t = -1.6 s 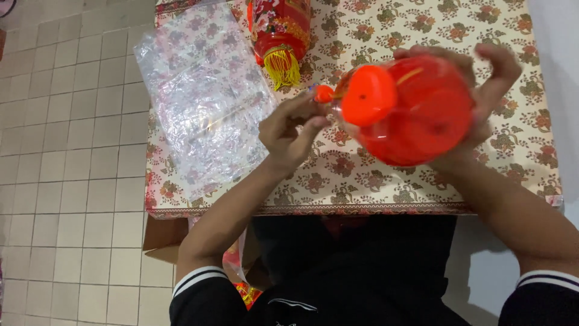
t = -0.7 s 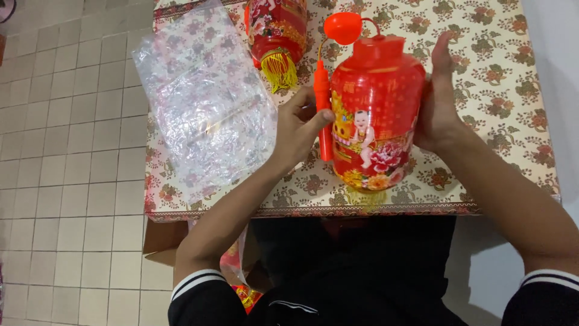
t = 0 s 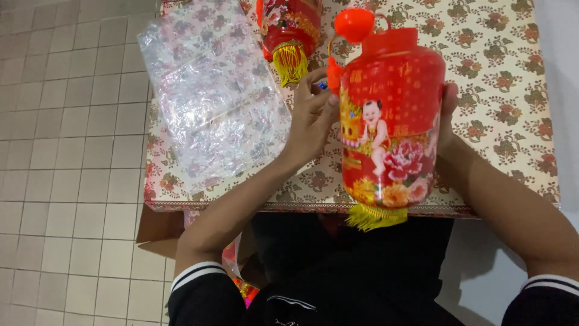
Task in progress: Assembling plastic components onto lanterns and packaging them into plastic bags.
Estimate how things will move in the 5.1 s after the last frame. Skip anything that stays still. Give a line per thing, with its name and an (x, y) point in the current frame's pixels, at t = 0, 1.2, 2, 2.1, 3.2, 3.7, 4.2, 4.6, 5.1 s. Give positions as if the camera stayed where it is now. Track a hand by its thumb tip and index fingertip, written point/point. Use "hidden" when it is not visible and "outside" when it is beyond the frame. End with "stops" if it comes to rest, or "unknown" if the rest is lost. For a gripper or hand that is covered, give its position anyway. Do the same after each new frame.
red plastic lantern with yellow tassel: (389, 122) (357, 85) (347, 139) (349, 150) (303, 186) (291, 158) (289, 145) (215, 139) (215, 144)
clear plastic bag: (215, 95) (187, 129) (188, 157) (187, 159) (188, 184) (222, 152) (238, 145) (233, 170) (249, 168)
left hand: (336, 96)/(350, 79) (219, 158)/(191, 136) (260, 162)/(263, 142) (257, 160)/(260, 140) (308, 207)/(274, 149) (322, 201)/(322, 196) (307, 219)/(318, 201) (330, 250)/(347, 234) (260, 236)/(246, 195)
right hand: (450, 76)/(388, 66) (362, 110)/(407, 26) (384, 169)/(365, 89) (382, 177)/(363, 99) (344, 119)/(338, 107) (347, 191)/(346, 121) (349, 175)/(361, 162) (306, 163)/(306, 145) (329, 155)/(320, 115)

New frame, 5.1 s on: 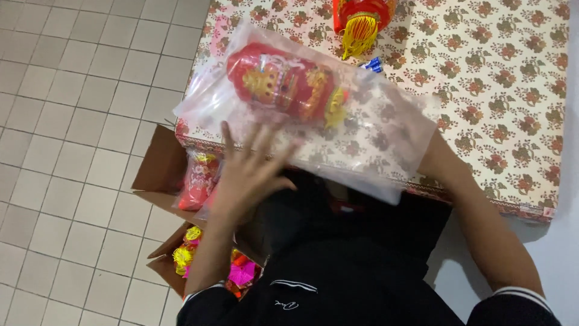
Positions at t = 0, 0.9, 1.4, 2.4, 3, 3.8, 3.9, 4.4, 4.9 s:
red plastic lantern with yellow tassel: (282, 84) (319, 90) (328, 119) (353, 124) (360, 114) (409, 130) (418, 152) (353, 143) (264, 88)
clear plastic bag: (312, 113) (356, 102) (371, 121) (388, 126) (388, 119) (415, 109) (427, 130) (354, 133) (255, 88)
left hand: (297, 185)/(303, 139) (262, 133)/(277, 119) (254, 119)/(256, 121) (329, 106)/(325, 107) (379, 143)/(359, 70) (402, 191)/(360, 114) (392, 209)/(355, 121) (345, 212)/(265, 94) (242, 97)/(245, 43)
right hand: (380, 123)/(377, 86) (439, 145)/(435, 149) (466, 125)/(456, 131) (439, 149)/(454, 130) (386, 135)/(387, 109) (423, 168)/(384, 87) (443, 169)/(407, 88) (369, 25)/(328, 46) (316, 1)/outside

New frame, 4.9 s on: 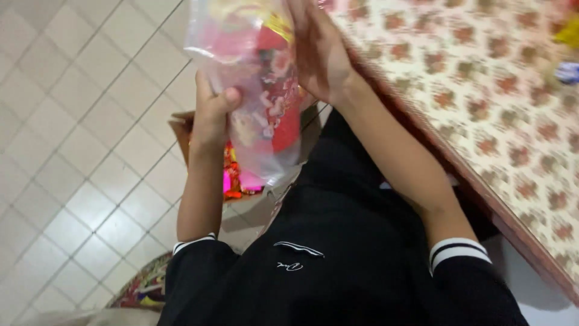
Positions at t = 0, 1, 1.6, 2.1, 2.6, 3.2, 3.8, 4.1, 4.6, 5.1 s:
red plastic lantern with yellow tassel: (261, 86) (290, 66) (282, 66) (246, 111) (246, 111) hidden hidden hidden hidden hidden
red plastic lantern with yellow tassel: (361, 11) (361, 11) (361, 11) (361, 11) (361, 11) outside (422, 2) (457, 9) outside (508, 1)
clear plastic bag: (252, 86) (287, 66) (280, 66) (246, 111) (246, 111) hidden hidden hidden hidden hidden
orange plastic lantern handle: hidden hidden hidden hidden hidden (386, 5) (337, 1) (336, 18) (374, 41) (390, 45)
left hand: (239, 94)/(242, 46) (294, 81)/(276, 52) (271, 82)/(244, 63) (301, 105)/(300, 85) (283, 92)/(245, 68) (380, 11)/outside (361, 17)/(355, 7) (331, 28)/(335, 2) (374, 42)/(383, 33) (387, 44)/(396, 35)
right hand: (303, 3)/outside (302, 70)/(315, 37) (292, 72)/(312, 36) (351, 77)/(342, 45) (367, 65)/(366, 40) (391, 48)/(395, 27) (416, 14)/outside (477, 13)/outside (442, 20)/(449, 2) (405, 48)/(400, 43)

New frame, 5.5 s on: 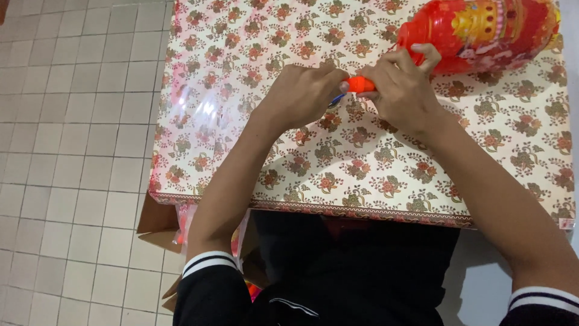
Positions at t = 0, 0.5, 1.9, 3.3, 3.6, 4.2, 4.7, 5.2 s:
pair of blue and white batteries: (337, 99) (337, 99) (337, 99) (337, 99) (337, 97) (363, 73) (360, 75) (381, 71)
orange plastic lantern handle: (349, 85) (347, 81) (342, 91) (331, 54) (330, 65) (335, 63) (341, 73) (348, 75)
left hand: (347, 87)/(339, 84) (353, 83)/(343, 75) (347, 88)/(346, 86) (339, 58)/(339, 56) (337, 70)/(335, 61) (336, 70)/(339, 61) (345, 79)/(349, 65) (347, 80)/(351, 68)
right hand: (355, 83)/(362, 76) (356, 82)/(366, 74) (358, 75)/(365, 83) (332, 105)/(331, 82) (343, 100)/(338, 86) (372, 72)/(374, 62) (366, 78)/(364, 63) (389, 70)/(408, 69)

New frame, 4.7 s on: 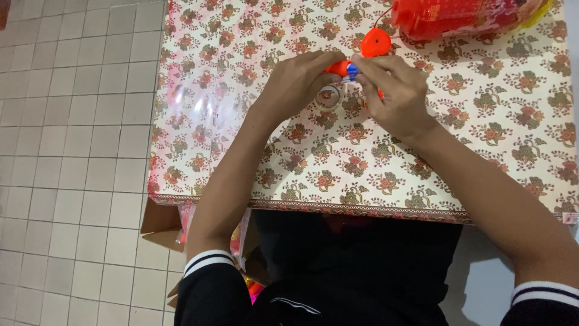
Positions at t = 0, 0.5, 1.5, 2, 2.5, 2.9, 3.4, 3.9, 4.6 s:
pair of blue and white batteries: (353, 71) (374, 66) hidden hidden hidden hidden hidden hidden hidden
orange plastic lantern handle: (336, 69) (343, 71) (339, 71) (349, 81) (348, 85) (349, 93) (343, 85) (347, 74) (347, 74)
left hand: (340, 75)/(343, 60) (342, 75)/(346, 62) (342, 76)/(340, 74) (347, 87)/(348, 78) (350, 87)/(353, 75) (348, 91)/(338, 109) (354, 96)/(337, 80) (351, 82)/(343, 67) (353, 79)/(351, 71)
right hand: (360, 73)/(358, 58) (384, 64)/(402, 62) (377, 93)/(373, 81) (365, 87)/(361, 69) (363, 90)/(362, 71) (361, 92)/(353, 81) (357, 94)/(351, 71) (361, 75)/(370, 68) (369, 71)/(373, 65)

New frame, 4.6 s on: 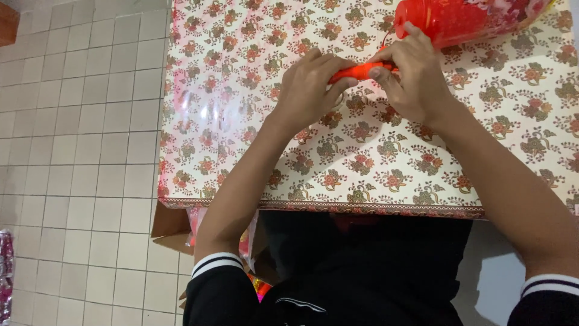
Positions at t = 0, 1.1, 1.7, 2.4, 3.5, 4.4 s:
red plastic lantern with yellow tassel: (470, 18) (441, 39) (407, 58) (408, 43) hidden (432, 32)
orange plastic lantern handle: (349, 73) (325, 29) (331, 32) (331, 41) (332, 43) (341, 86)
left hand: (355, 78)/(353, 70) (323, 44)/(335, 28) (323, 45)/(344, 42) (323, 55)/(345, 52) (322, 59)/(337, 37) (342, 94)/(339, 82)
right hand: (370, 70)/(375, 64) (482, 7)/outside (467, 26)/(404, 20) (413, 99)/outside unknown

